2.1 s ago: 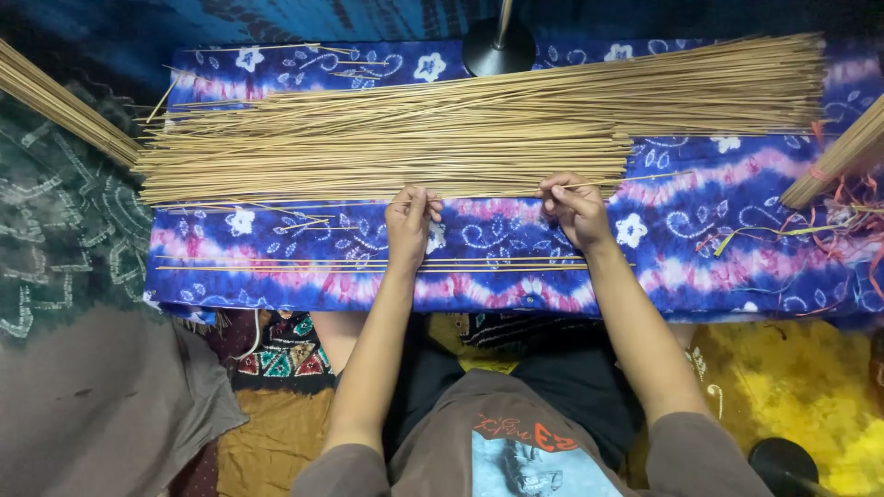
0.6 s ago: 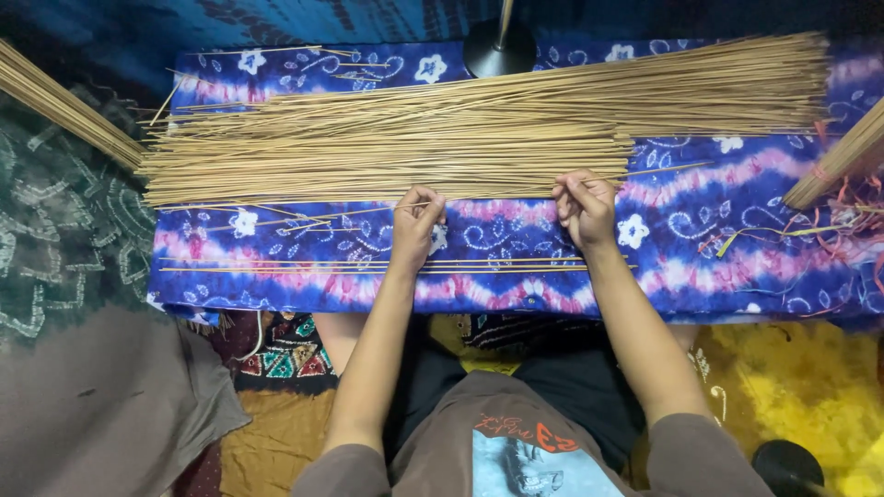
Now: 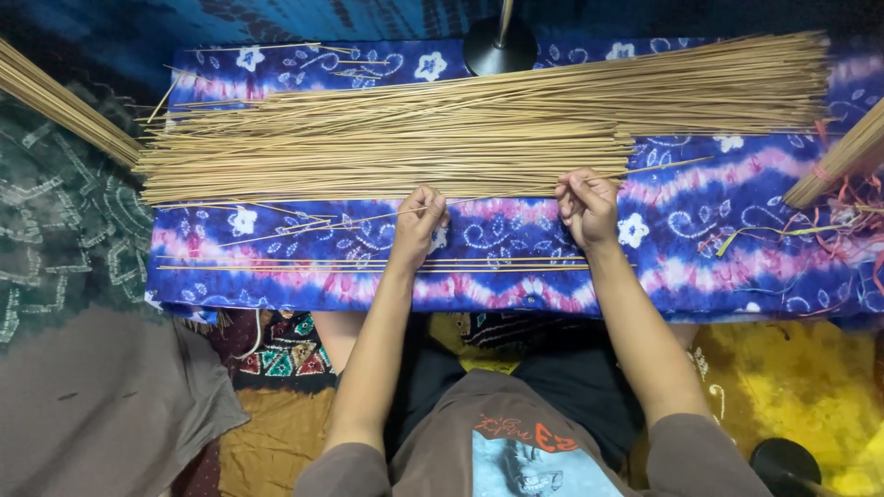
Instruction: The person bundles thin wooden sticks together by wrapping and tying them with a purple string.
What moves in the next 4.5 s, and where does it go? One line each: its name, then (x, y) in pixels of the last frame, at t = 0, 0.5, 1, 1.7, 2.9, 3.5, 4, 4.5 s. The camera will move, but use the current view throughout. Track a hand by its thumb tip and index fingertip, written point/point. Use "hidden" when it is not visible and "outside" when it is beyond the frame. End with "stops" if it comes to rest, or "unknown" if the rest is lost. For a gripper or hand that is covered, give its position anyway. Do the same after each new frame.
left hand: (443, 194)/(433, 210) (440, 192)/(439, 212) (435, 192)/(436, 207) (432, 187)/(435, 184) (437, 193)/(440, 190) (445, 198)/(445, 194) (442, 195)/(442, 192) (437, 193)/(440, 187)
right hand: (576, 175)/(565, 177) (570, 179)/(557, 180) (570, 177)/(558, 179) (562, 169)/(551, 174) (576, 172)/(555, 176) (553, 186)/(533, 188) (557, 183)/(538, 185) (563, 180)/(549, 179)

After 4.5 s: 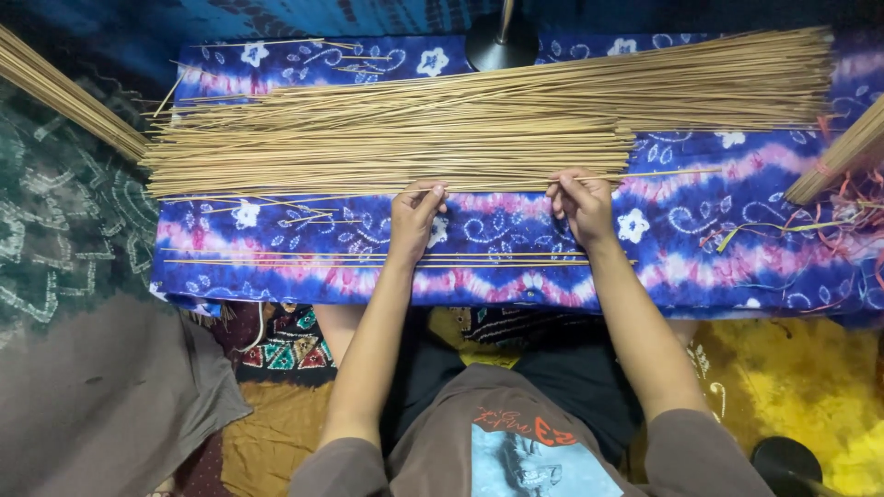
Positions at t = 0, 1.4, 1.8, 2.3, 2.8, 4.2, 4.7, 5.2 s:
left hand: (442, 186)/(444, 181) (443, 188)/(447, 184) (443, 188)/(446, 185) (447, 190)/(448, 189) (447, 192)/(445, 193) (441, 192)/(435, 203) stops
right hand: (568, 174)/(553, 174) (579, 169)/(562, 170) (586, 169)/(571, 170) (575, 172)/(561, 172) (569, 173)/(556, 174) stops

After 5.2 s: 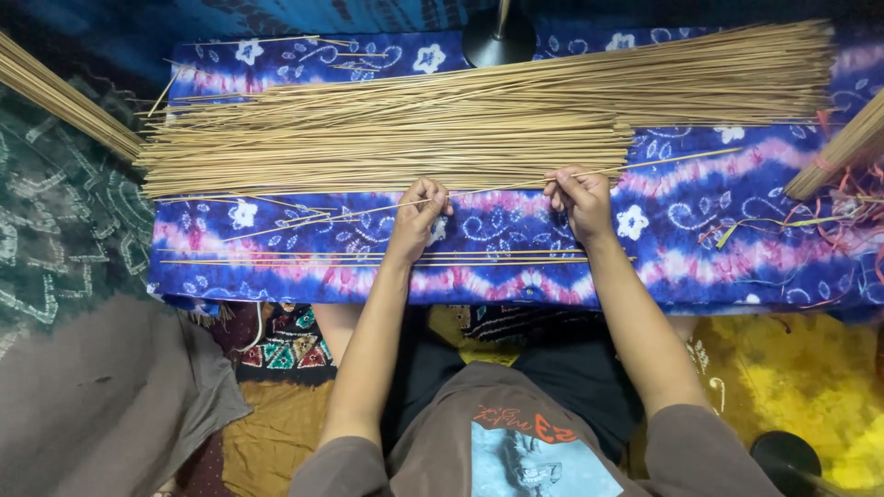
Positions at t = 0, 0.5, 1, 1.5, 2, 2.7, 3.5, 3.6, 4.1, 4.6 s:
thin wooden stick: (483, 191) (483, 188) (483, 189) (487, 184) (491, 184) (495, 184) (518, 180) (519, 183) (517, 183) (527, 178)
left hand: (442, 189)/(433, 200) (438, 187)/(432, 196) (438, 188)/(427, 197) (433, 184)/(428, 186) (439, 184)/(440, 184) (441, 186)/(442, 184) (443, 187)/(449, 183) (445, 190)/(451, 185) (442, 189)/(449, 185) (438, 185)/(444, 183)
right hand: (562, 171)/(549, 173) (575, 166)/(562, 167) (575, 166)/(563, 168) (574, 166)/(560, 168) (564, 170)/(548, 172) (565, 167)/(550, 173) (583, 165)/(562, 166) (557, 174)/(539, 174) (553, 176)/(534, 176) (582, 165)/(565, 166)

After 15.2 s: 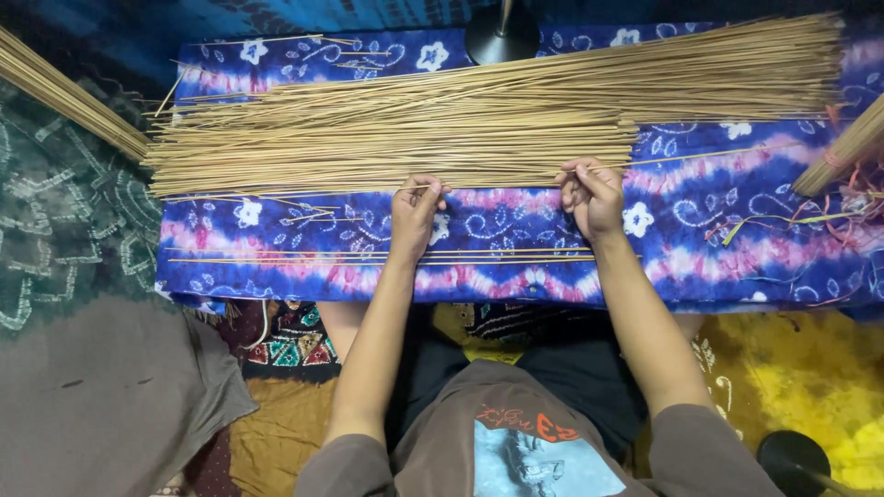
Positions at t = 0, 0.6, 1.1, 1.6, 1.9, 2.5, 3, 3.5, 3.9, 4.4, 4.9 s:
right hand: (584, 165)/(568, 164) (583, 167)/(569, 165) (577, 168)/(563, 168) (590, 167)/(576, 168) (574, 175)/(560, 174) (594, 164)/(578, 166) (591, 165)/(575, 167) (588, 165)/(572, 166) (594, 162)/(578, 161) (602, 161)/(588, 160) (590, 161)/(578, 162)

